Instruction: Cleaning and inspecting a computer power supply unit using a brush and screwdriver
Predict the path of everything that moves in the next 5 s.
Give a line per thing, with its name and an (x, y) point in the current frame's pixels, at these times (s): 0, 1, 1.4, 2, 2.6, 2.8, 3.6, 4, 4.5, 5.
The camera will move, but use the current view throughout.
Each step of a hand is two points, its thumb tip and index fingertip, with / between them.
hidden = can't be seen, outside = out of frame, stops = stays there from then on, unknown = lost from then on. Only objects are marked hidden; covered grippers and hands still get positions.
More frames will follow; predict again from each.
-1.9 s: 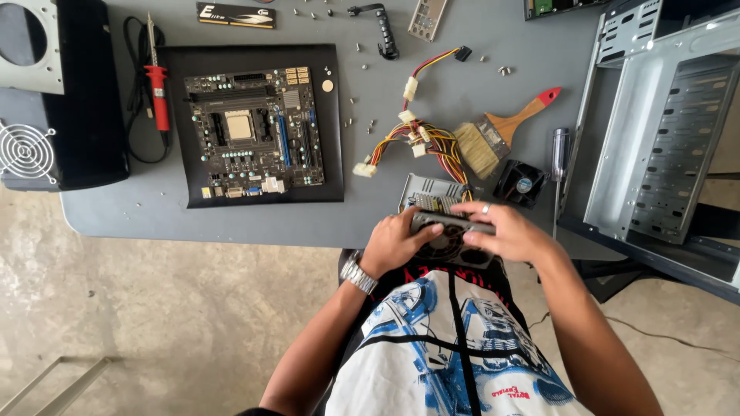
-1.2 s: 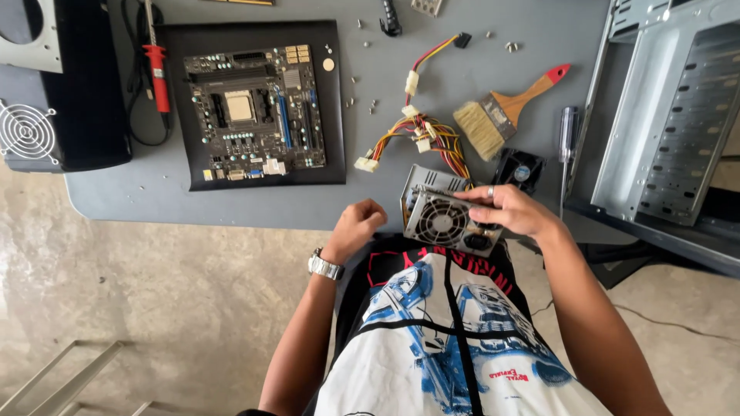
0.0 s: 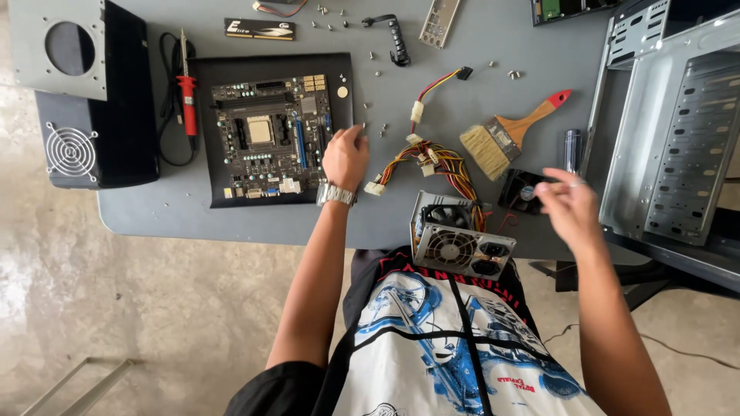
clear-handled screwdriver: (572, 156) (656, 168) (653, 214) (645, 222) (645, 219) (646, 222) (672, 227) (678, 235) (667, 241) (655, 238)
black power supply fan: (445, 215) (445, 215) (445, 215) (445, 215) (445, 215) (445, 215) (441, 206) (452, 232) (454, 245) (455, 246)
small silver screw: (363, 126) (400, 195) (439, 203) (452, 211) (469, 225) (475, 221) (500, 215) (512, 226) (507, 233) (503, 232)
left hand: (364, 140)/(362, 130) (405, 194)/(401, 194) (434, 205)/(437, 194) (449, 213)/(452, 205) (463, 227)/(467, 217) (469, 222)/(471, 212) (428, 223)/(420, 184) (430, 224)/(446, 213) (426, 216)/(460, 221) (463, 246)/(465, 223)
right hand: (540, 188)/(545, 171) (601, 185)/(595, 182) (573, 211)/(562, 201) (541, 216)/(556, 210) (552, 218)/(566, 212) (555, 219)/(569, 212) (599, 222)/(614, 215) (602, 229)/(615, 228) (593, 236)/(606, 234) (588, 232)/(601, 232)

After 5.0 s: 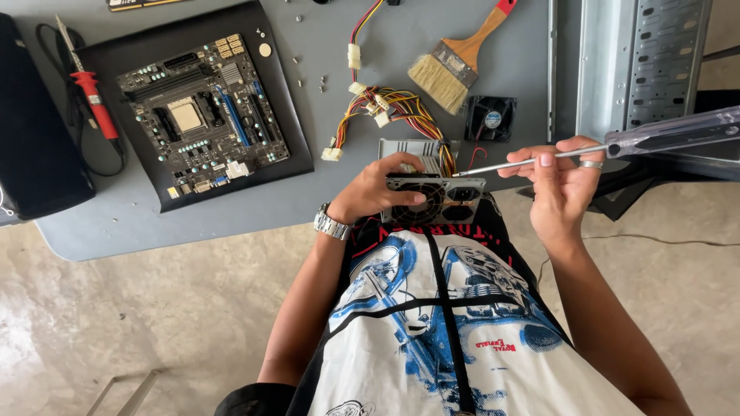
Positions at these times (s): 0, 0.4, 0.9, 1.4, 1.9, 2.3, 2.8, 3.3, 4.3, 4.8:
power supply unit with cables: (430, 190) (431, 189) (431, 183) (431, 181) (429, 182) (430, 183) (437, 185) (439, 181) (443, 175) (445, 173)
clear-handled screwdriver: (608, 148) (604, 149) (586, 200) (545, 207) (498, 231) (504, 229) (525, 253) (543, 284) (538, 274) (531, 267)
black power supply fan: (416, 199) (417, 199) (418, 193) (420, 190) (418, 191) (419, 192) (430, 200) (438, 202) (446, 194) (447, 192)
left hand: (422, 197)/(421, 173) (424, 194)/(431, 170) (423, 180)/(430, 163) (428, 174)/(433, 159) (428, 175)/(432, 158) (425, 177)/(430, 160) (436, 187)/(440, 165) (442, 198)/(436, 177) (452, 183)/(439, 178) (453, 183)/(441, 175)
right hand: (546, 154)/(561, 151) (546, 158)/(558, 149) (520, 188)/(533, 183) (491, 191)/(499, 190) (450, 199)/(456, 192) (454, 195)/(459, 193) (489, 238)/(478, 225) (530, 297)/(531, 251) (543, 298)/(551, 273) (533, 296)/(544, 269)

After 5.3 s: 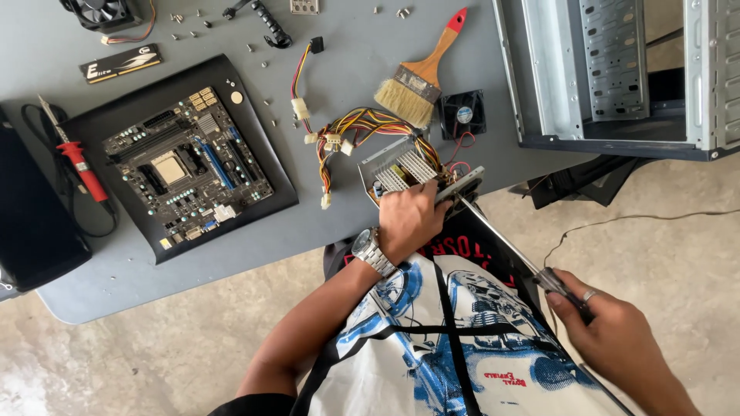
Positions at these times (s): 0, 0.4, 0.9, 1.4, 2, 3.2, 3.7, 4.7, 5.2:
power supply unit with cables: (419, 184) (419, 183) (418, 182) (418, 183) (418, 181) (422, 200) stops
clear-handled screwdriver: (540, 275) (544, 268) (545, 264) (543, 268) (539, 270) (521, 175) (500, 158) (434, 195) (450, 189)
small silver screw: (296, 126) (296, 126) (296, 126) (296, 126) (296, 126) (296, 126) (303, 138) (323, 169) (345, 163)
left hand: (451, 204)/(429, 195) (449, 205)/(429, 196) (449, 205)/(430, 193) (448, 205)/(430, 191) (449, 204)/(429, 192) (406, 169)/(407, 167) (288, 129)/(285, 137) (321, 174)/(330, 182) (338, 160)/(346, 164)
right hand: (557, 303)/(554, 274) (557, 299)/(567, 269) (561, 290)/(571, 266) (568, 284)/(566, 275) (557, 282)/(565, 272) (516, 211)/(518, 184) (496, 193)/(509, 171) (456, 217)/(455, 184) (473, 213)/(469, 178)

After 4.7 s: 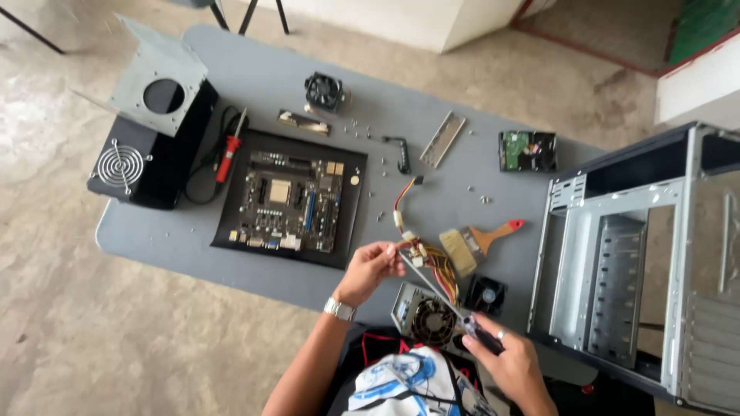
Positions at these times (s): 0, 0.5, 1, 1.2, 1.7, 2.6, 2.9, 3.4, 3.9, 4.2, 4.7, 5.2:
power supply unit with cables: (432, 319) (432, 319) (432, 319) (432, 319) (440, 319) (440, 322) (440, 322) (439, 320) (448, 305) (442, 318) (427, 308) (443, 318)
clear-handled screwdriver: (458, 315) (471, 318) (486, 323) (495, 325) (503, 383) (491, 368) (493, 349) (452, 312) hidden hidden hidden (488, 273)
small silver screw: (397, 248) (415, 254) (452, 235) (457, 230) (441, 295) (426, 294) (426, 289) hidden hidden hidden hidden hidden
left hand: (394, 250)/(395, 259) (409, 248)/(410, 255) (433, 241)/(440, 229) (437, 274)/(429, 264) (438, 305)/(429, 290) (430, 312)/(422, 302) (430, 312)/(421, 304) (431, 314)/(423, 303) (431, 308)/(429, 298) (440, 307)/(429, 296) (434, 301)/(429, 290) (440, 303)/(429, 288)
right hand: (468, 341)/(475, 317) (480, 347)/(488, 318) (497, 356)/(497, 333) (501, 357)/(504, 333) outside/(517, 404) (508, 399)/(509, 371) (521, 387)/(517, 355) (484, 333)/(485, 349) (461, 313)/(450, 314) (498, 297)/(478, 287) (451, 302)/(458, 284) (456, 262)/(477, 264)

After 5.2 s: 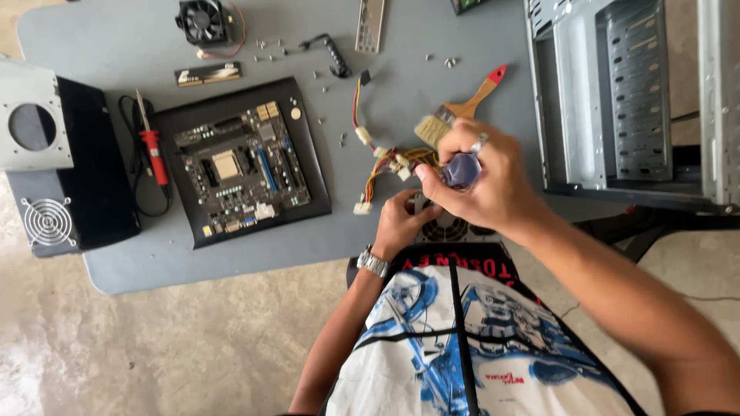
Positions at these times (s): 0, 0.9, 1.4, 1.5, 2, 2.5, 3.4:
power supply unit with cables: (446, 224) (443, 218) (451, 216) (444, 217) (445, 216) (442, 216) (455, 210)
clear-handled screwdriver: (458, 173) (476, 207) (463, 195) (467, 208) (472, 194) (474, 208) (523, 230)
left hand: (439, 210)/(424, 197) (442, 207)/(430, 192) (442, 204)/(429, 190) (442, 204)/(430, 190) (441, 205)/(430, 189) (442, 204)/(430, 189) (321, 121)/(320, 121)
right hand: (415, 177)/(442, 167) (451, 245)/(451, 200) (465, 223)/(478, 180) (452, 241)/(478, 197) (441, 201)/(456, 177) (467, 221)/(476, 202) (510, 236)/(504, 220)

